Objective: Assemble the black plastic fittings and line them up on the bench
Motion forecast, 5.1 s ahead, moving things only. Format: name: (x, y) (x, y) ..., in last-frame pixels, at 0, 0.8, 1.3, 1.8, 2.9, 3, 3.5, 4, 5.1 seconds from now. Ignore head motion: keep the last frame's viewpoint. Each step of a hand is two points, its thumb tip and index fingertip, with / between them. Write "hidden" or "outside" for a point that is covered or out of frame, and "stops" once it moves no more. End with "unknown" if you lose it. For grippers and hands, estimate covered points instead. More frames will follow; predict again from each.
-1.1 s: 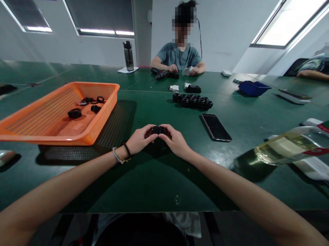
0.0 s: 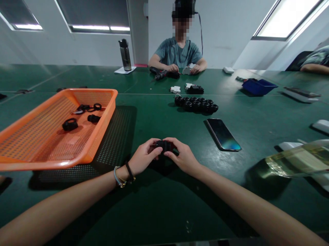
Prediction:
left hand: (162, 148)/(162, 143) (161, 148)/(163, 146) (160, 149)/(162, 145) (161, 150)/(161, 146) (161, 150)/(160, 148) (162, 150)/(160, 147) (162, 150)/(159, 146) (163, 151)/(159, 155) (166, 152)/(161, 148)

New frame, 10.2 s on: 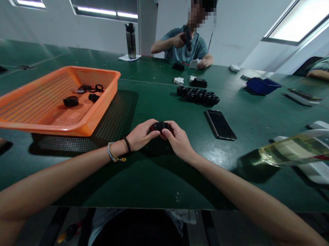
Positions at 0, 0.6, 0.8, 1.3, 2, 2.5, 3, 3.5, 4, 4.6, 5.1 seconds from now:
black plastic fitting with nut: (160, 127) (162, 129) (163, 129) (161, 129) (163, 128) (163, 128) (162, 129) (159, 127) (156, 129) (178, 104) (181, 97)
left hand: (162, 131)/(159, 130) (161, 132)/(159, 136) (162, 132)/(160, 134) (164, 138)/(159, 130) (163, 131)/(158, 137) (164, 132)/(162, 133) (165, 138)/(160, 128) (161, 131)/(156, 126) (160, 136)/(155, 121) (159, 136)/(158, 130) (160, 136)/(159, 132)
right hand: (162, 130)/(160, 127) (161, 136)/(161, 126) (162, 134)/(161, 126) (163, 132)/(159, 129) (162, 135)/(161, 126) (164, 133)/(162, 125) (163, 131)/(160, 127) (162, 131)/(160, 122) (163, 133)/(155, 128) (178, 111)/(178, 101) (179, 106)/(178, 101)

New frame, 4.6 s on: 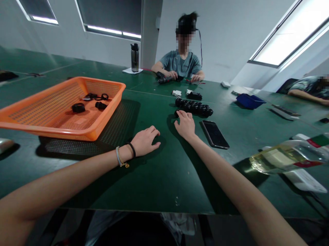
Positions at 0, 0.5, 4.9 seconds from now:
black plastic fitting with nut: (177, 114) (179, 108) (181, 104)

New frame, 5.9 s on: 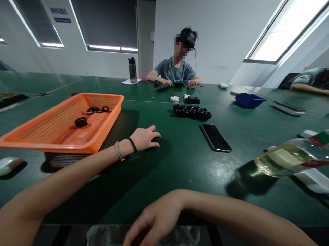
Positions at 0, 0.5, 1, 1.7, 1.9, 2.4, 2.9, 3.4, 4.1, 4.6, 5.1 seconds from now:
black threaded fitting body: (156, 139) (154, 136) (165, 133) (164, 141) (164, 141) (164, 141) (165, 142) (163, 140) (161, 142) (160, 141) (161, 140)
black plastic nut: hidden hidden hidden (155, 143) (152, 141) (148, 135) (151, 134) (154, 138) stops
left hand: (159, 145)/(158, 138) (160, 139)/(156, 136) (168, 135)/(172, 132) (158, 146)/(162, 134) (153, 146)/(155, 136) (151, 137)/(152, 133) (152, 136)/(152, 132) (155, 139)/(156, 134) (157, 141)/(154, 140) (158, 144)/(158, 143) (157, 142)/(152, 146)
right hand: outside outside outside (155, 199)/(141, 201) (155, 166)/(149, 166) (175, 134)/(174, 132) (162, 148)/(159, 138) (161, 145)/(161, 137) (162, 147)/(160, 141) (163, 145)/(163, 138) (164, 144)/(163, 137)

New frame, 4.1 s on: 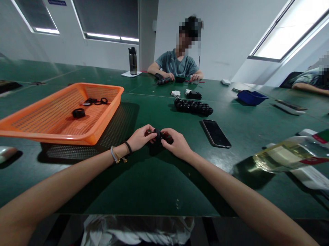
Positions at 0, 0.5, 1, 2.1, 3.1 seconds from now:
left hand: (157, 135)/(154, 133) (158, 137)/(158, 137) (157, 135)/(152, 140) stops

